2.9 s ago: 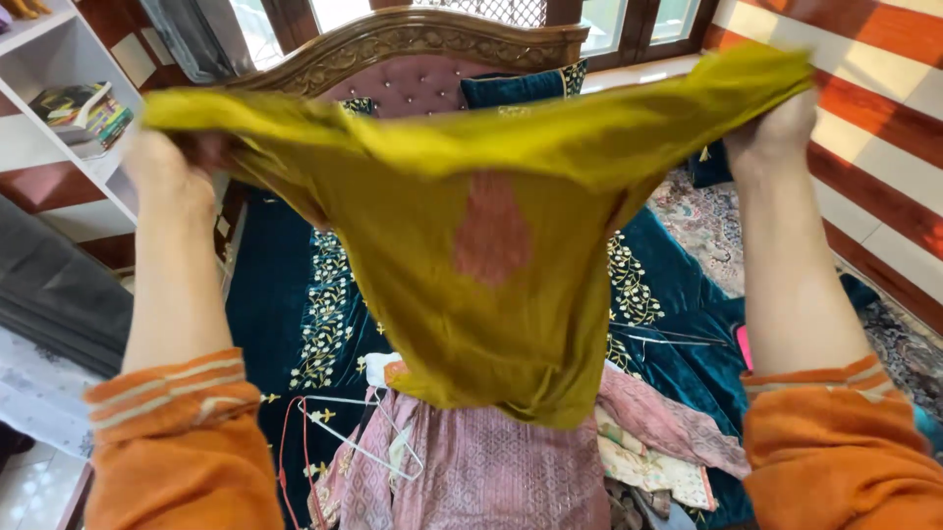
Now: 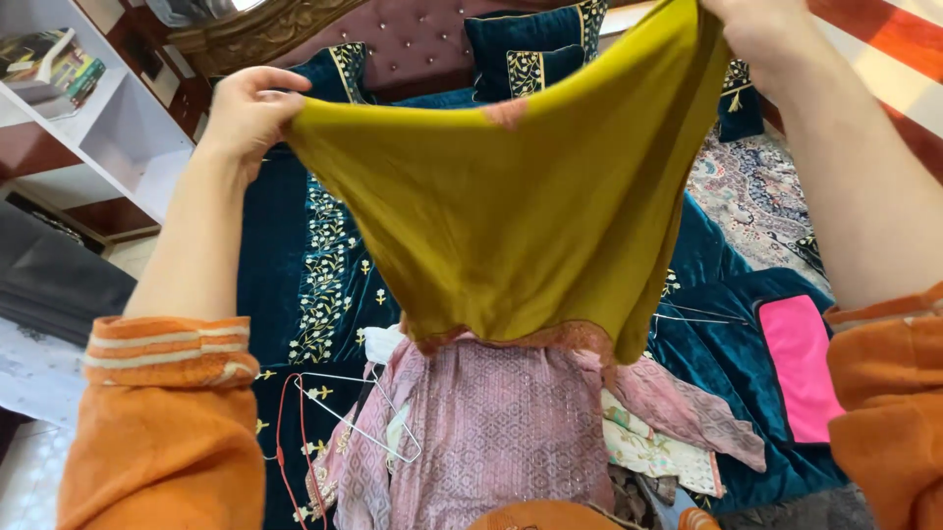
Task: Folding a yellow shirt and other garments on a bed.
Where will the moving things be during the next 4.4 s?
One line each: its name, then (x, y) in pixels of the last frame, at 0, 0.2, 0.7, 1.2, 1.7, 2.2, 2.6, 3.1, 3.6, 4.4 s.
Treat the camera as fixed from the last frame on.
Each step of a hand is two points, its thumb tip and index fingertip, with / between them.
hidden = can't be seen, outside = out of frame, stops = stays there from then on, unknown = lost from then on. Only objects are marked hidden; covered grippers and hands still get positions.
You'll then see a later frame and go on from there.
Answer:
mustard yellow embroidered shirt: (508, 213) (495, 193) (481, 205) (488, 198) (479, 188) (475, 191) (482, 200) (492, 223) (497, 379) (504, 465)
left hand: (303, 106)/(306, 85) (263, 79)/(269, 71) (279, 131)/(289, 97) (265, 92)/(272, 86) (280, 111)/(276, 88) (280, 115)/(278, 101) (302, 125)/(300, 117) (310, 178)/(316, 172) (350, 449)/(356, 433) outside/(349, 516)
right hand: outside (693, 1)/(697, 6) (679, 12)/(687, 4) outside (664, 62)/(657, 42) (653, 67)/(652, 52) (648, 84)/(648, 68) (660, 140)/(661, 128) (655, 410)/(652, 408) outside

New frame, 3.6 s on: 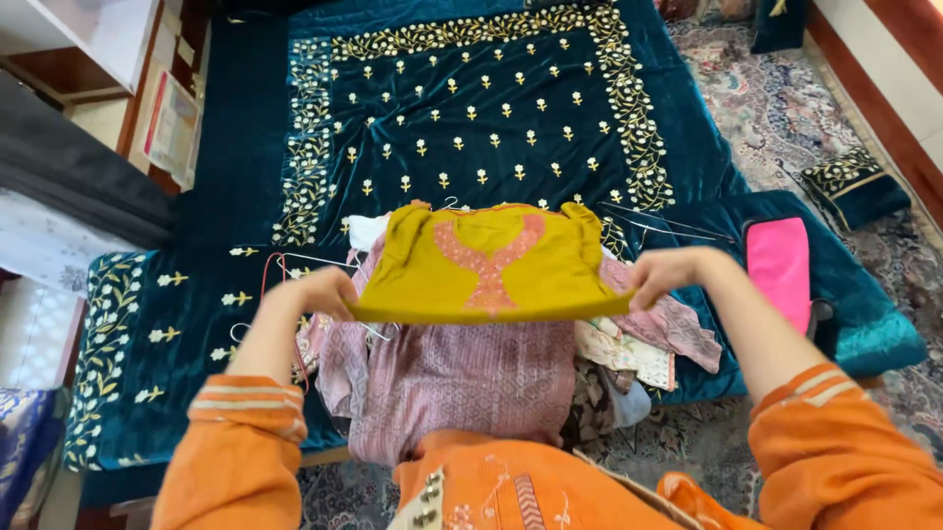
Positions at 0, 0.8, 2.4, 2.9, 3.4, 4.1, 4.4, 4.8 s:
mustard yellow embroidered shirt: (491, 268) (491, 340) (494, 305) (508, 298) (516, 296) (502, 311) (506, 301) (501, 300)
left hand: (346, 320)/(352, 307) (329, 396)/(344, 376) (547, 316)/(537, 298) (554, 321)/(544, 301) (541, 282)/(541, 290) (473, 273)/(471, 274) (468, 298)/(460, 296) (479, 276)/(464, 275)
right hand: (635, 306)/(632, 306) (658, 428)/(660, 428) (609, 277)/(603, 276) (647, 234)/(630, 232) (642, 239)/(662, 221) (600, 317)/(601, 297) (597, 308)/(597, 292) (596, 296)/(598, 284)

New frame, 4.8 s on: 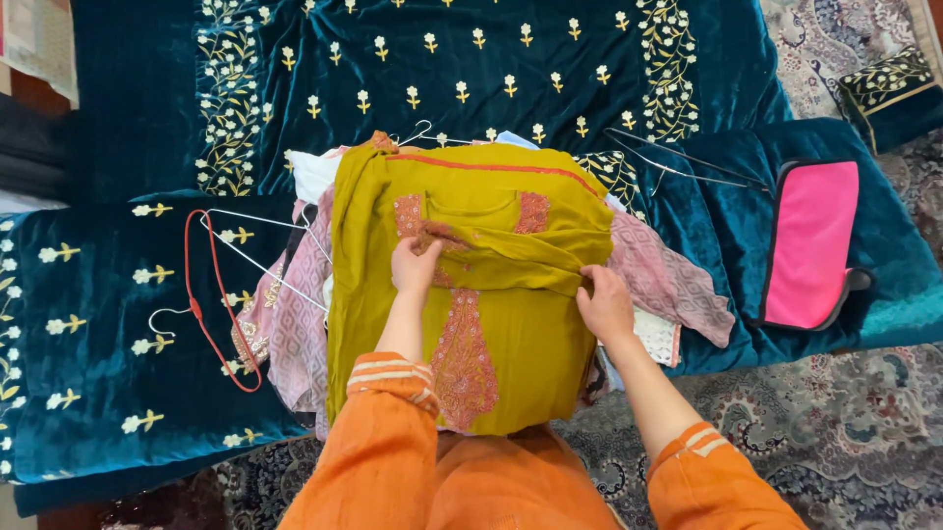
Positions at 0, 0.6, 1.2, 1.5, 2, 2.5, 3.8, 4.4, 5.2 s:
left hand: (439, 248)/(420, 244) (413, 270)/(399, 267) (425, 264)/(425, 264) (422, 322)/(426, 327) (432, 275)/(427, 279) (412, 229)/(401, 221) (420, 246)/(413, 222) (570, 321)/(580, 309) (419, 234)/(414, 216)
right hand: (583, 288)/(586, 272) (585, 288)/(588, 286) (592, 291)/(595, 289) (593, 304)/(596, 301) (563, 240)/(565, 228) (570, 217)/(574, 199) (610, 250)/(615, 237) (596, 230)/(599, 215) (491, 228)/(485, 217)

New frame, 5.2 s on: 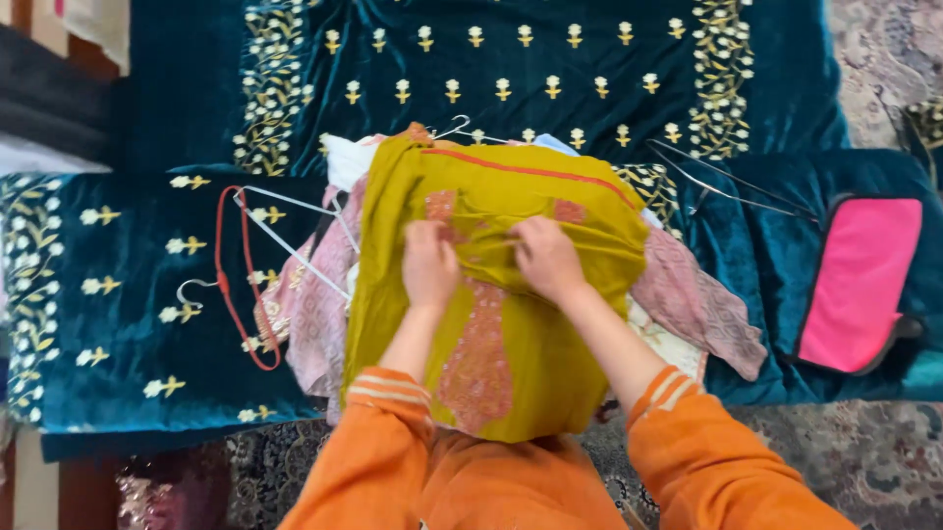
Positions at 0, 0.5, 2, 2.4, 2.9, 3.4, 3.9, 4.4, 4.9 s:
mustard yellow embroidered shirt: (489, 283) (487, 279) (454, 274) (471, 278) (469, 275) (471, 268) (472, 267) (472, 267) (462, 268)
left hand: (448, 246)/(444, 228) (387, 209)/(375, 191) (396, 284)/(416, 249) (389, 285)/(402, 258) (371, 222)/(387, 198) (364, 208)/(363, 191) (383, 296)/(389, 277) (368, 298)/(362, 280) (388, 299)/(397, 279)
right hand: (522, 246)/(517, 234) (444, 275)/(439, 247) (516, 224)/(505, 215) (503, 217)/(508, 230) (548, 204)/(543, 187) (583, 226)/(608, 224) (531, 191)/(565, 178) (556, 241)/(588, 234) (585, 194)/(620, 181)

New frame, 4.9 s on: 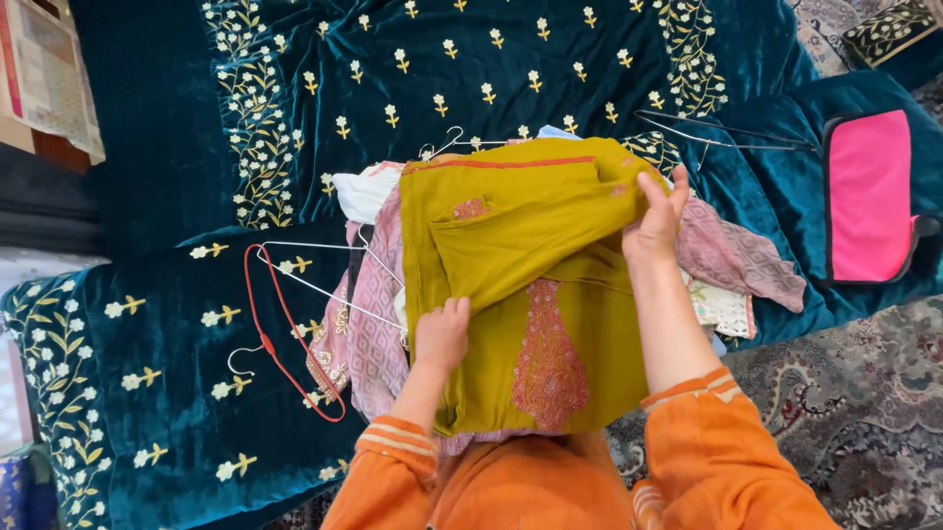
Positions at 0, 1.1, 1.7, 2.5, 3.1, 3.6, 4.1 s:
mustard yellow embroidered shirt: (530, 280) (537, 278) (534, 280) (528, 292) (537, 288) (540, 298) (548, 304)
left hand: (457, 329)/(462, 306) (401, 206)/(401, 202) (436, 307)/(431, 291) (394, 312)/(390, 291) (425, 309)/(410, 281) (419, 344)/(395, 331) (432, 450)/(418, 452)
right hand: (642, 182)/(670, 162) (662, 234)/(669, 225) (625, 182)/(630, 167) (624, 179)/(629, 157) (625, 232)/(638, 217) (662, 287)/(676, 277) (681, 348)/(690, 338)

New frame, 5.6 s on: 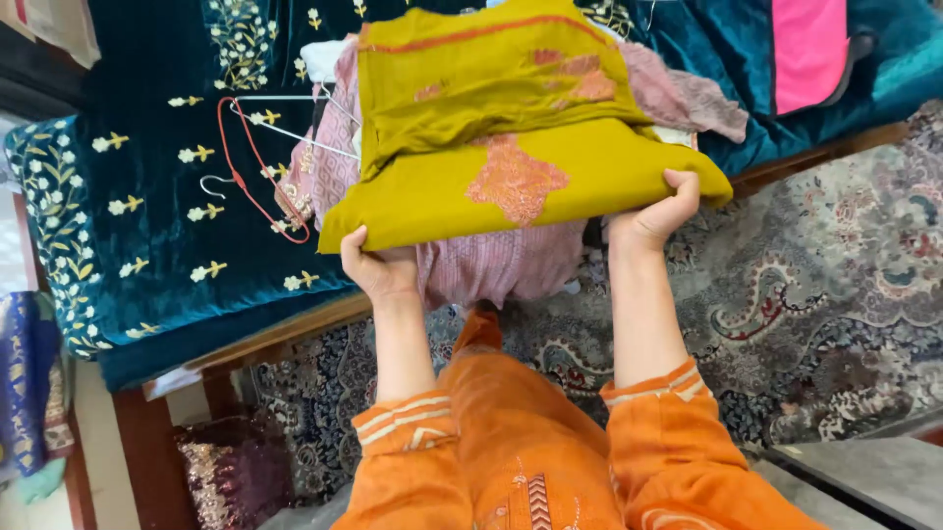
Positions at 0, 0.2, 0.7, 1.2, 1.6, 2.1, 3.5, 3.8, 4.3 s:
mustard yellow embroidered shirt: (508, 135) (503, 118) (489, 84) (489, 76) (485, 66) (485, 73) (411, 72) stops
left hand: (362, 230)/(361, 194) (347, 195)/(349, 162) (351, 70)/(356, 73) (371, 17)/(375, 20) (464, 75)/(444, 62) (456, 115)/(430, 95) (427, 143)/(434, 144) (411, 148)/(416, 156) (400, 133)/(402, 144)
right hand: (675, 170)/(658, 137) (676, 141)/(662, 120) (636, 24)/(622, 28) outside (506, 73)/(514, 45) (582, 104)/(609, 88) (402, 123)/(405, 107) (420, 132)/(407, 111) (433, 107)/(423, 107)

